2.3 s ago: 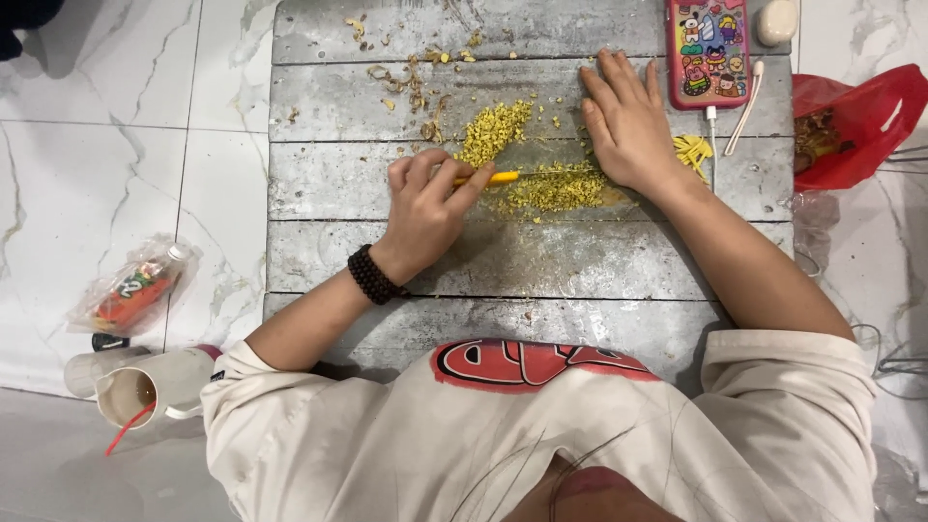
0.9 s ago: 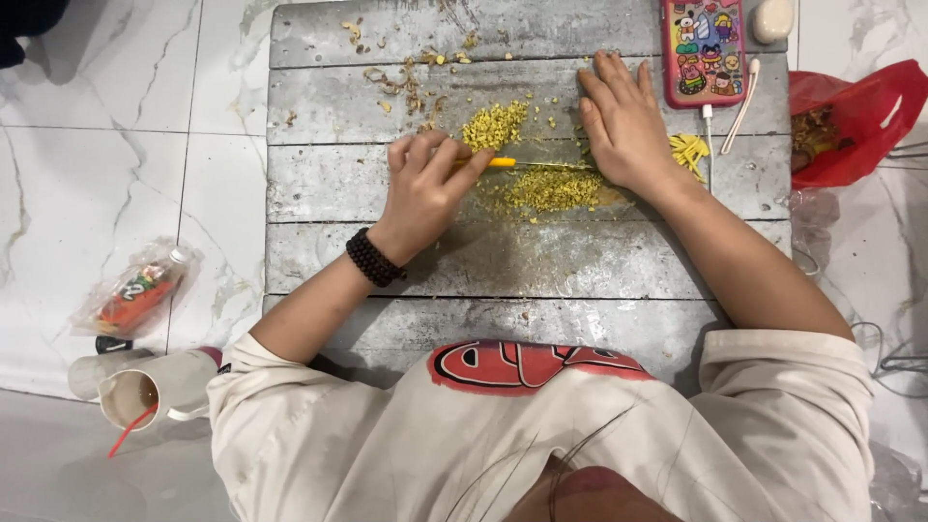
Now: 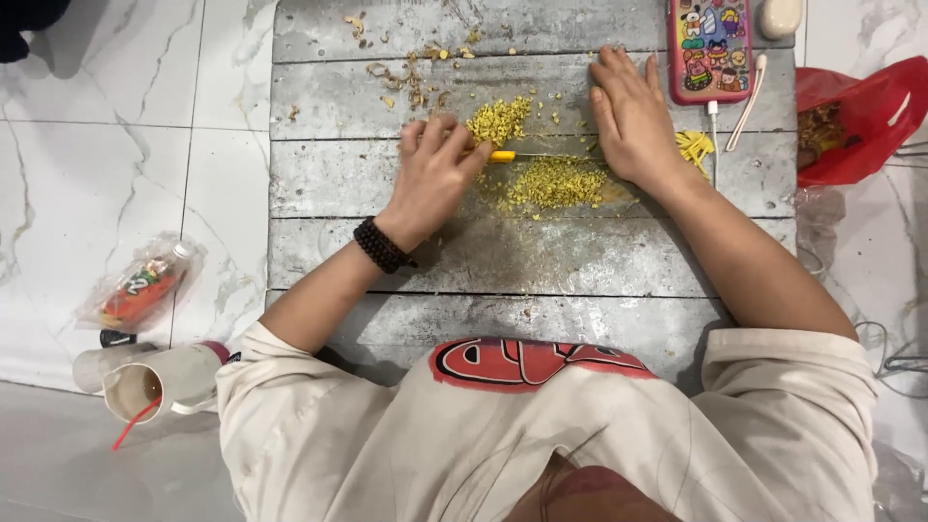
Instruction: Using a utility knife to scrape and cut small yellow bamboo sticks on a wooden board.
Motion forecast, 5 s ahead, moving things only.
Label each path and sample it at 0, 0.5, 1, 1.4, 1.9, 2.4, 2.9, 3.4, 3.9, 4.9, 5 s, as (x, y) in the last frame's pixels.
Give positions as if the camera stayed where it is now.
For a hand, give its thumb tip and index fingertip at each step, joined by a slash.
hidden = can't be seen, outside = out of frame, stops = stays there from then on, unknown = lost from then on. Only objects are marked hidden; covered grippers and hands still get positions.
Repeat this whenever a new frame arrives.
yellow-handled knife: (510, 155) (511, 174) (518, 176) (514, 192) (514, 194) (527, 196) (531, 207) (524, 203) (526, 200) (530, 207) (532, 200)
left hand: (467, 171)/(486, 142) (469, 193)/(482, 164) (482, 189)/(497, 163) (470, 216)/(497, 187) (474, 213)/(496, 188) (488, 214)/(509, 194) (486, 228)/(515, 204) (468, 223)/(509, 203) (481, 219)/(517, 193) (485, 230)/(523, 211) (496, 223)/(519, 211)
right hand: (591, 91)/(589, 63) (591, 92)/(588, 66) (590, 92)/(589, 69) (591, 93)/(587, 72) (583, 106)/(580, 74) (575, 114)/(570, 69) stops

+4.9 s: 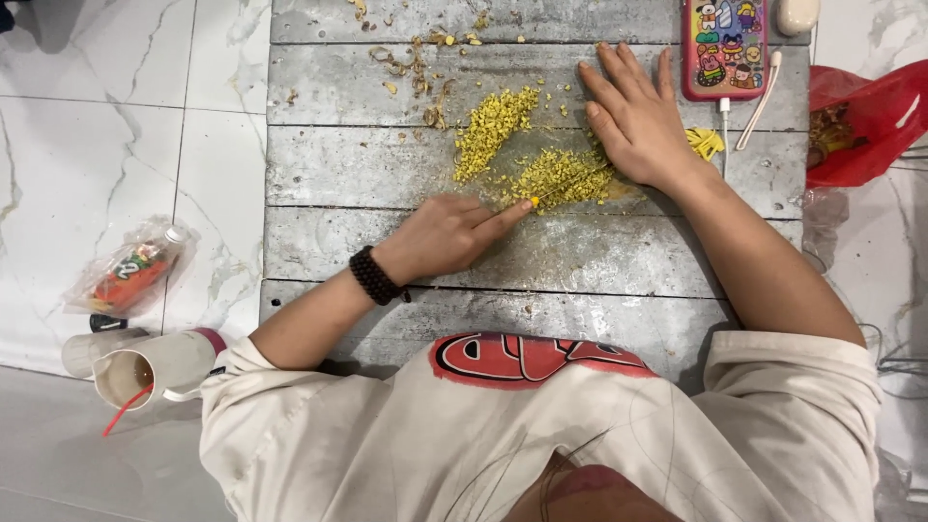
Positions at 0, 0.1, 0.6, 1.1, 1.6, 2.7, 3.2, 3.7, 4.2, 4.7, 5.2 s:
left hand: (488, 224)/(528, 205) (501, 217)/(525, 206) (495, 210)/(519, 194) (496, 212)/(518, 195) (470, 205)/(521, 196) (498, 217)/(523, 201) (493, 217)/(522, 199) (483, 215)/(522, 199) (477, 214)/(516, 197) stops

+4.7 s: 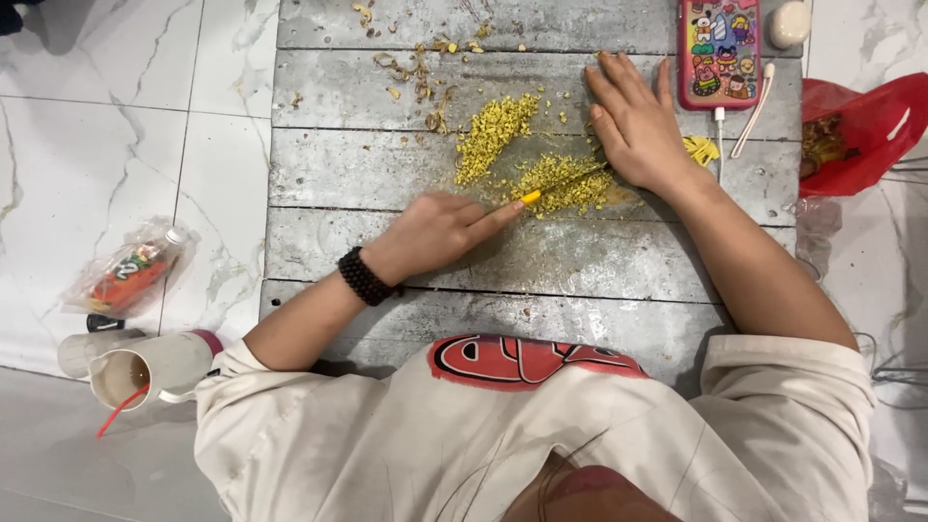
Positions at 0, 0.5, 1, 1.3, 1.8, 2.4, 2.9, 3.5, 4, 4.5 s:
yellow-handled knife: (535, 196) (539, 192) (536, 186) (536, 186) (536, 190) (541, 185) (539, 184) (558, 228) (535, 203) (531, 204)
left hand: (478, 218)/(522, 204) (477, 213)/(521, 201) (488, 214)/(512, 191) (479, 203)/(516, 193) (479, 217)/(518, 196) (486, 206)/(514, 191) (481, 206)/(512, 189) (518, 275)/(545, 252) (468, 235)/(510, 209) (493, 236)/(511, 203)

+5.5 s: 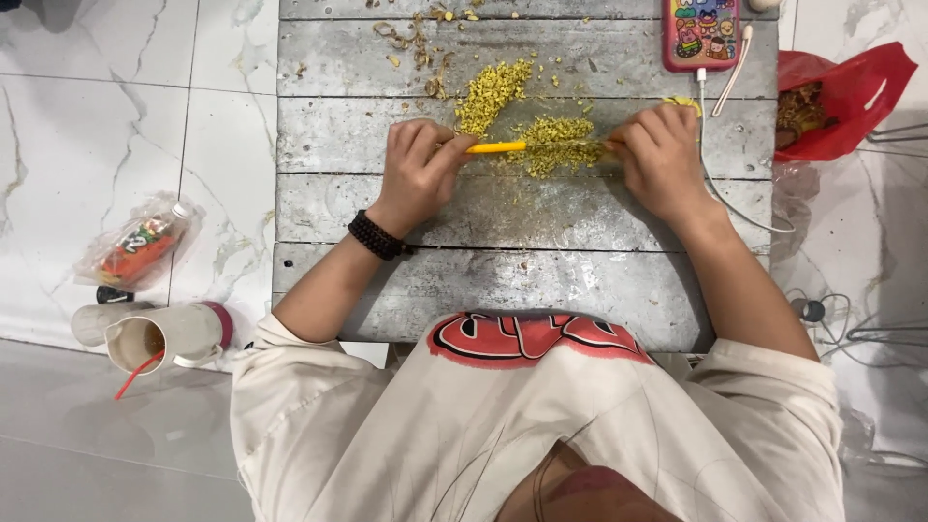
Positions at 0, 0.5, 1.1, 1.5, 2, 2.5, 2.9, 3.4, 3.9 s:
yellow-handled knife: (519, 145) (522, 148) (527, 146) (520, 154) (526, 152) (518, 146) (523, 150) (522, 168) (518, 155)
left hand: (468, 151)/(471, 139) (471, 149)/(470, 142) (472, 146)/(480, 139) (471, 157)/(476, 152) (464, 155)/(482, 145) (456, 146)/(472, 140) (463, 152)/(481, 147) (483, 168)/(485, 160) (479, 153)/(482, 148)
right hand: (608, 140)/(616, 140) (601, 151)/(613, 150) (605, 146)/(616, 149) (603, 147)/(616, 150) (603, 152)/(614, 151) (616, 153)/(627, 151) (611, 150)/(627, 147) (610, 167)/(623, 160) (601, 161)/(616, 160)

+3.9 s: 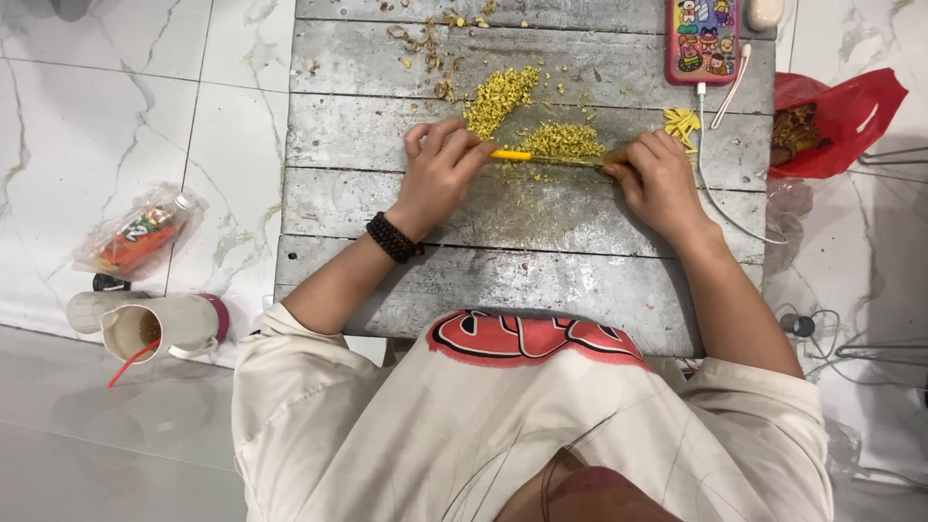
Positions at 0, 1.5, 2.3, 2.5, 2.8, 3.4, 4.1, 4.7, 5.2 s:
yellow-handled knife: (525, 157) (528, 149) (534, 148) (538, 145) (532, 147) (542, 138) (542, 138) (543, 131) (543, 131)
left hand: (487, 152)/(490, 148) (489, 143)/(490, 143) (491, 140)/(499, 141) (490, 137)/(501, 138) (487, 138)/(499, 143) (497, 132)/(511, 122) (503, 141)/(514, 122) (509, 130)/(518, 110) (508, 137)/(513, 112)
right hand: (604, 166)/(618, 165) (610, 163)/(624, 163) (617, 161)/(630, 163) (617, 161)/(631, 162) (618, 160)/(631, 163) (620, 157)/(636, 160) (621, 156)/(637, 159) stops

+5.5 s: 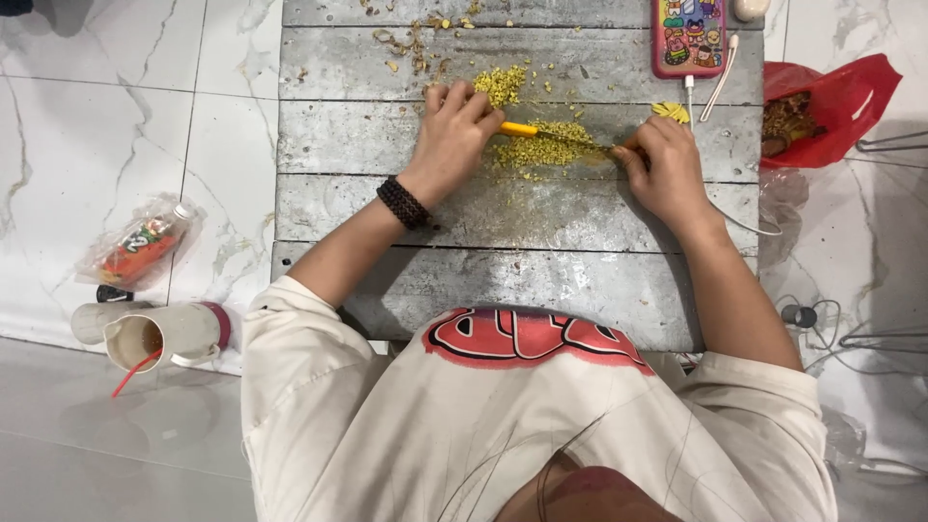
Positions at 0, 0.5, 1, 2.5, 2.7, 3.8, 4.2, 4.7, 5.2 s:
yellow-handled knife: (532, 130) (534, 135) (533, 142) (540, 156) (541, 153) (529, 139) (527, 137) (536, 130) (541, 129)
left hand: (501, 138)/(502, 115) (492, 139)/(505, 122) (495, 139)/(495, 139) (502, 155)/(504, 153) (503, 151)/(506, 146) (491, 142)/(500, 122) (491, 144)/(497, 121) (501, 132)/(508, 111) (502, 124)/(514, 106)

